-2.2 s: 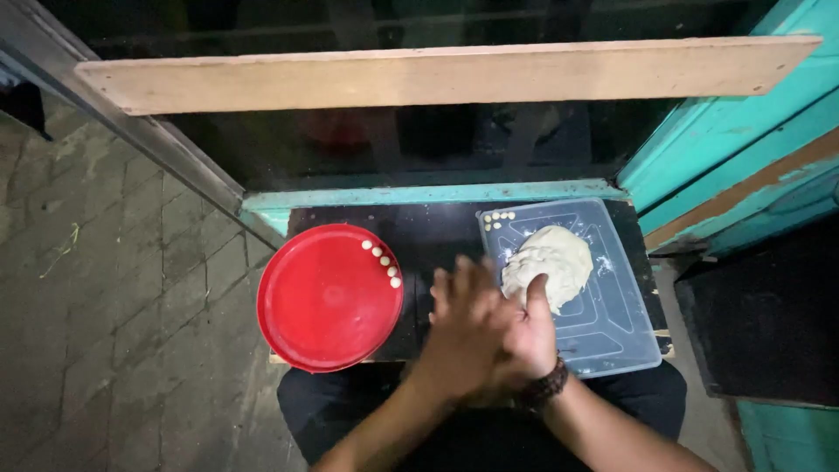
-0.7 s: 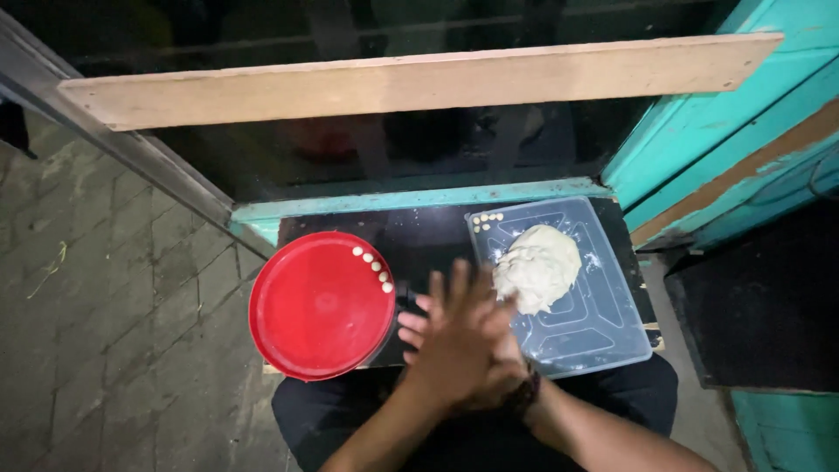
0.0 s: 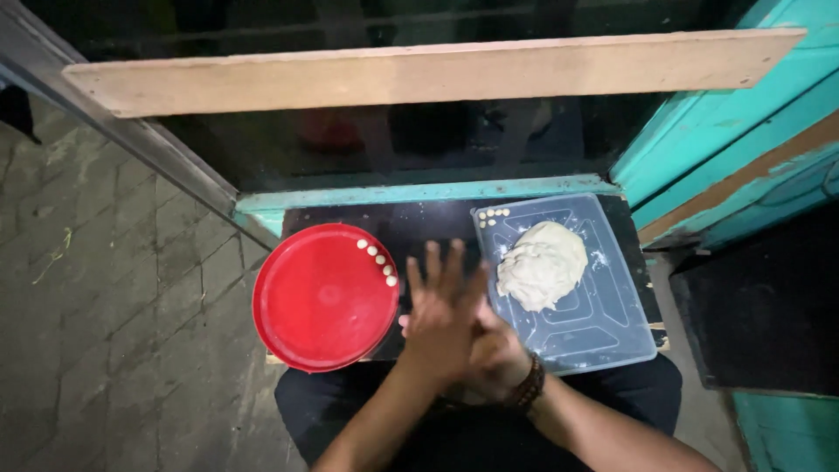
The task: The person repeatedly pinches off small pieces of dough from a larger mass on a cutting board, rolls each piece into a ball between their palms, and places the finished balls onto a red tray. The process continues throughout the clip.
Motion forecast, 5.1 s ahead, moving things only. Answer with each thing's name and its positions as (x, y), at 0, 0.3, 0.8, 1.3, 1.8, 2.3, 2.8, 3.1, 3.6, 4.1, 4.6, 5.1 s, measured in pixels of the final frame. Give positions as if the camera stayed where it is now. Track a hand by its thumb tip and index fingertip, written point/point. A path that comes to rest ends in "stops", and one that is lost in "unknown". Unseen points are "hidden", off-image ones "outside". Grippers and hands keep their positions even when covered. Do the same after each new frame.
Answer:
left hand: (510, 347)/(489, 265) (474, 321)/(450, 260) (446, 334)/(454, 326) (394, 295)/(391, 291) (393, 298)/(394, 293) (395, 297)/(394, 295) (391, 298)/(393, 295) (384, 301)/(390, 290) (383, 301)/(387, 284) (379, 308)/(388, 289) (422, 367)/(429, 348) (371, 399)/(383, 379)
right hand: (480, 332)/(444, 299) (463, 341)/(447, 306) (468, 298)/(433, 300) (486, 302)/(465, 307) (492, 304)/(468, 310) (491, 306)/(470, 313) (496, 307)/(476, 313) (511, 311)/(494, 312) (516, 311)/(516, 329) (555, 319)/(552, 321) (540, 303)/(547, 301) (545, 317)/(553, 296)

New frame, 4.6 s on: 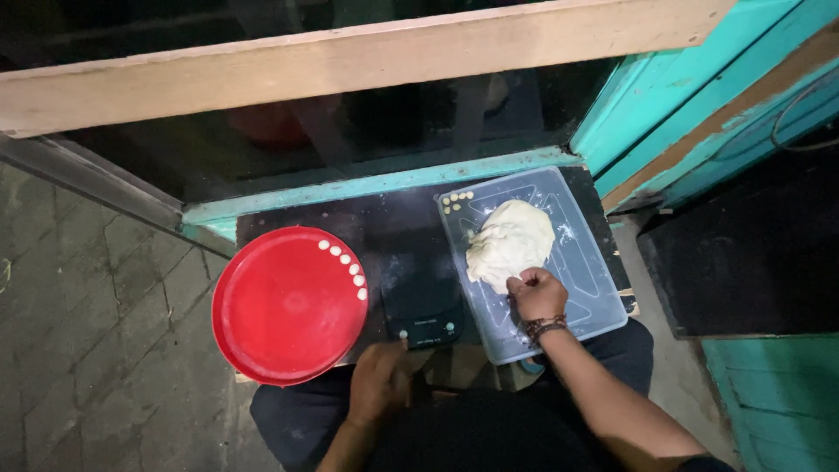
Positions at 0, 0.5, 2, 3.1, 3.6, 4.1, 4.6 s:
left hand: (400, 364)/(404, 344) (352, 402)/(362, 380) (340, 402)/(346, 379) stops
right hand: (514, 282)/(521, 279) (520, 296)/(525, 274) (518, 290)/(523, 295) (432, 284)/(422, 290) (459, 287)/(438, 276) (440, 295)/(430, 287) (437, 299)/(427, 291)

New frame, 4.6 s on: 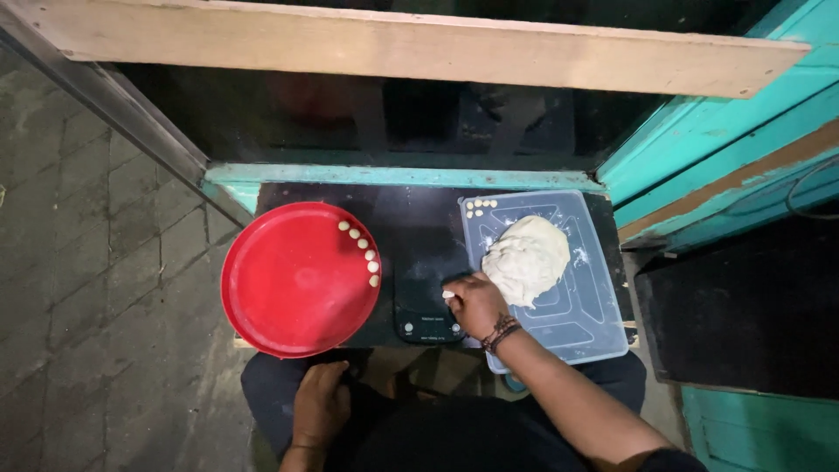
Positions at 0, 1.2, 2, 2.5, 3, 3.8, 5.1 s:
left hand: (338, 388)/(346, 364) (516, 360)/(531, 294) (540, 338)/(514, 268) (554, 402)/(570, 317) (542, 402)/(561, 302) (527, 378)/(531, 280) (527, 373)/(525, 284)
right hand: (452, 299)/(444, 290) (483, 338)/(446, 297) (533, 355)/(499, 278) (560, 320)/(450, 274) (540, 274)/(458, 260) (545, 274)/(467, 257) (545, 269)/(476, 253)

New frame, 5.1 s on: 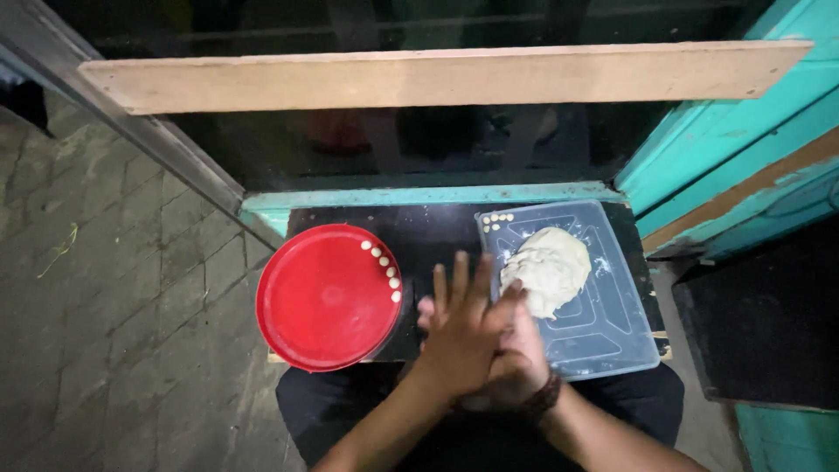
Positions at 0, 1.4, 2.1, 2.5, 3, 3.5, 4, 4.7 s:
small white dough ball: hidden hidden hidden hidden (389, 286) (393, 301) (399, 301) (409, 279)
left hand: (530, 376)/(526, 290) (530, 366)/(521, 279) (515, 343)/(492, 263) (486, 324)/(481, 300) (401, 306)/(399, 299) (398, 313)/(394, 311) (396, 313)/(397, 310) (383, 345)/(376, 348)
right hand: (548, 275)/(478, 262) (531, 322)/(502, 274) (497, 312)/(454, 291) (476, 300)/(457, 309) (509, 288)/(475, 289) (515, 304)/(489, 305) (518, 306)/(491, 308) (543, 319)/(535, 321)

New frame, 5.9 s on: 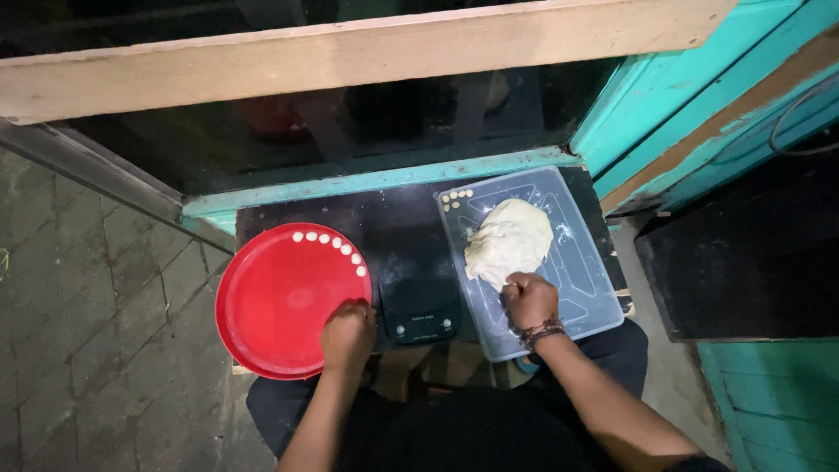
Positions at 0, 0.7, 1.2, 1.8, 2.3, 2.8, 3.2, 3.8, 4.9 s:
small white dough ball: hidden hidden hidden hidden hidden (488, 274) (444, 294) (434, 281) (436, 289)
left hand: (373, 310)/(368, 318) (397, 334)/(394, 326) (413, 367)/(419, 346) (405, 380)/(402, 378) (404, 383)/(403, 377) (400, 382)/(400, 373) stops
right hand: (506, 283)/(510, 280) (505, 286)/(507, 288) (523, 297)/(518, 282) (510, 296)/(512, 294) (518, 293)/(509, 289) (493, 277)/(484, 271) (448, 290)/(438, 288) (448, 286)/(430, 277) (442, 297)/(431, 275)

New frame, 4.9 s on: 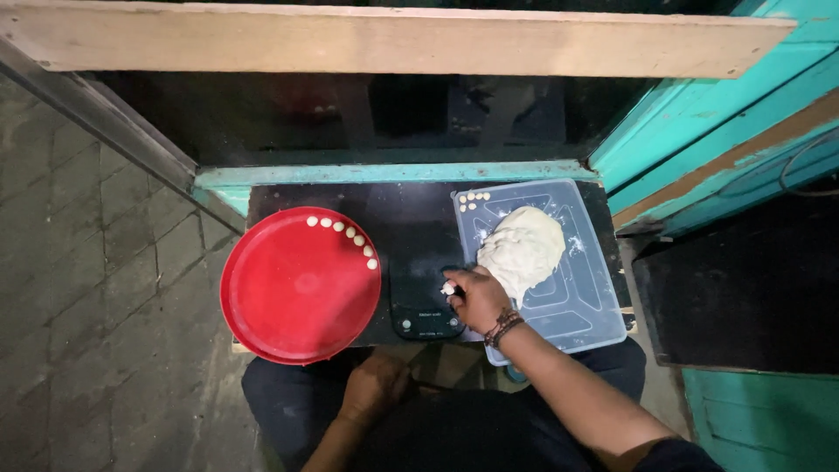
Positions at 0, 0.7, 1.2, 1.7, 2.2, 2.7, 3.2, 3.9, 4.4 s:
left hand: (406, 372)/(405, 373) (434, 294)/(437, 272) (530, 378)/(516, 286) (543, 403)/(546, 317) (524, 357)/(517, 270) (527, 371)/(542, 303) (530, 355)/(518, 268) (528, 365)/(522, 278) (520, 373)/(527, 288)
right hand: (454, 297)/(445, 274) (440, 324)/(430, 320) (537, 255)/(461, 237) (513, 286)/(428, 275) (529, 249)/(460, 240) (534, 311)/(502, 263) (522, 263)/(444, 258) (521, 264)/(445, 255) (543, 255)/(470, 242)

